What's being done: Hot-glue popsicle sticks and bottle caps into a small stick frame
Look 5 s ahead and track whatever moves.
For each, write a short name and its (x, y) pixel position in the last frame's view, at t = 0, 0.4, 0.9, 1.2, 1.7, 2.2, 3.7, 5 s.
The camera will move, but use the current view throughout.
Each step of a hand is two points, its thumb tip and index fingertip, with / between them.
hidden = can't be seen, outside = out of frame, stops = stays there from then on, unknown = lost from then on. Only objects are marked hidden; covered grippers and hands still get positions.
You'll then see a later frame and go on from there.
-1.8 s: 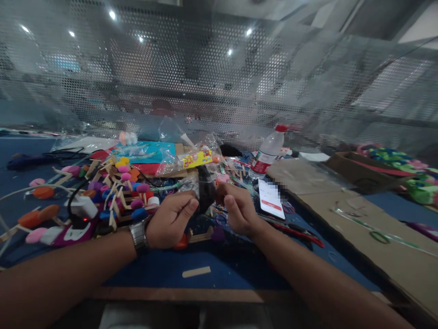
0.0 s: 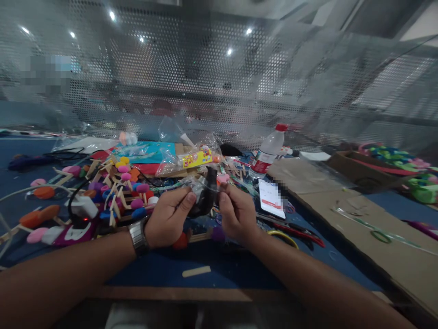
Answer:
clear plastic packet of black clay: (205, 193) (205, 193) (202, 197) (199, 195) (197, 193) (191, 199) (193, 197) (193, 196)
small lump of black clay: hidden hidden hidden (220, 188) (226, 179) (226, 193) (233, 191) hidden
left hand: (198, 192)/(190, 213) (200, 193)/(192, 214) (202, 197)/(190, 206) (197, 189)/(192, 197) (194, 188)/(189, 196) (203, 202)/(198, 193) (186, 201)/(200, 191) (185, 197)/(196, 187)
right hand: (219, 193)/(223, 209) (216, 194)/(222, 210) (212, 196)/(206, 187) (212, 193)/(205, 187) (222, 183)/(215, 176) (206, 194)/(208, 191) (225, 181)/(225, 175) (214, 183)/(214, 174)

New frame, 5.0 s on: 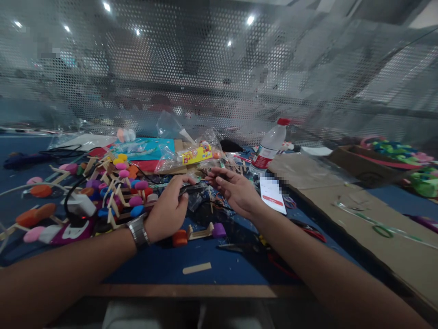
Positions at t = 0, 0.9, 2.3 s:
left hand: (185, 194)/(196, 184) (184, 204)/(199, 188) (187, 150)/(216, 128)
right hand: (214, 179)/(215, 170) (233, 165)/(223, 176) (117, 301)/(137, 131)

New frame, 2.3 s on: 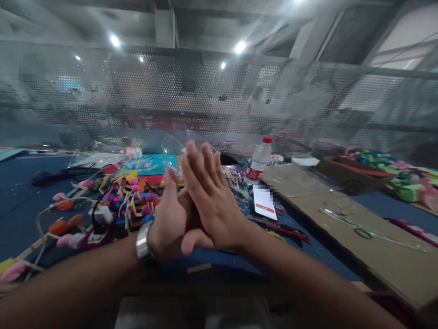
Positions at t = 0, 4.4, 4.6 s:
small lump of black clay: hidden (208, 255) (197, 255)
left hand: (191, 172)/(211, 154) (184, 218)/(216, 203) (163, 212)/(198, 199)
right hand: (153, 267)/(163, 164) (204, 316)/(169, 205) (201, 297)/(189, 231)

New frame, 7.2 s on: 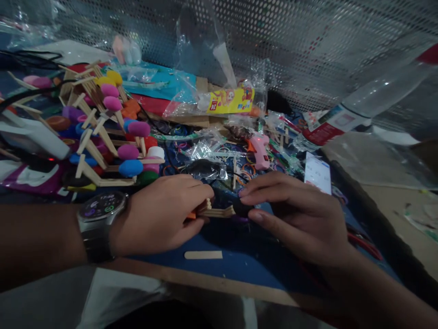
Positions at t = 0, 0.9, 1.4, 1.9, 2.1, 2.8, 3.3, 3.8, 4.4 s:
small lump of black clay: (242, 207) (241, 204) (254, 172) (252, 170) (253, 170) (248, 173) (251, 194) (255, 203) (256, 207)
popsicle stick frame with orange and purple caps: (217, 212) (216, 211) (227, 204) (228, 205) (229, 204) (225, 205) (224, 217) (223, 216) (221, 211)
left hand: (199, 215)/(202, 212) (199, 213)/(202, 211) (220, 207)/(210, 205) (221, 203)/(209, 201) (221, 204)/(210, 202) (220, 204)/(210, 203) (215, 215)/(205, 214) (210, 216)/(202, 214) (202, 210)/(199, 210)
right hand: (246, 212)/(241, 206) (254, 206)/(241, 202) (263, 237)/(263, 157) (235, 229)/(254, 157) (237, 224)/(254, 158) (264, 236)/(263, 155) (284, 190)/(250, 177) (247, 213)/(237, 198) (252, 226)/(238, 188)

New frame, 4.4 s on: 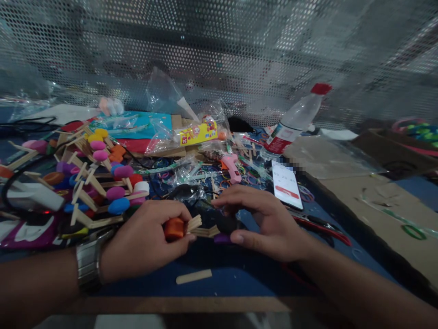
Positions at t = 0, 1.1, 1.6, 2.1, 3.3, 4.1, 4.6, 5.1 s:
clear plastic packet of black clay: (186, 193) (186, 193) (186, 193) (186, 193) (186, 193) (186, 193) (186, 193) (200, 165)
small lump of black clay: (227, 224) (219, 229) (216, 228) (217, 229) (220, 231) (216, 232) stops
popsicle stick frame with orange and purple caps: (202, 232) (200, 235) (201, 235) (202, 236) (201, 235) (198, 236) (187, 236) (187, 236)
left hand: (189, 234)/(187, 235) (186, 237)/(188, 239) (184, 238)/(187, 241) (185, 238)/(188, 240) (183, 238)/(186, 241) (186, 239)/(194, 231) (200, 267)/(198, 202) (129, 212)/(162, 182)
right hand: (225, 241)/(212, 209) (212, 246)/(205, 223) (217, 228)/(200, 218) (213, 226)/(202, 217) (212, 250)/(203, 220) (246, 181)/(243, 194) (214, 200)/(209, 191) (227, 169)/(219, 174)

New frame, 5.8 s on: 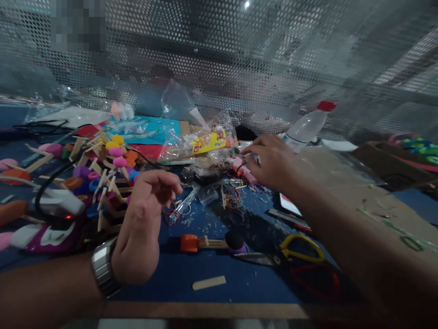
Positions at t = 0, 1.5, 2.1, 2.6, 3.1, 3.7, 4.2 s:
clear plastic packet of black clay: (204, 172) (199, 175) (205, 154) (201, 153) (186, 188) (180, 198) (182, 191)
left hand: (142, 196)/(175, 184) (139, 196)/(178, 190) (137, 195)/(175, 189) (178, 195)/(186, 179) (182, 186)/(180, 178) (202, 215)/(184, 173) (185, 203)/(190, 172)
right hand: (246, 158)/(238, 158) (205, 184)/(197, 171) (212, 162)/(204, 151) (216, 188)/(200, 159) (212, 200)/(200, 202) (190, 203)/(181, 174) (192, 226)/(195, 176)

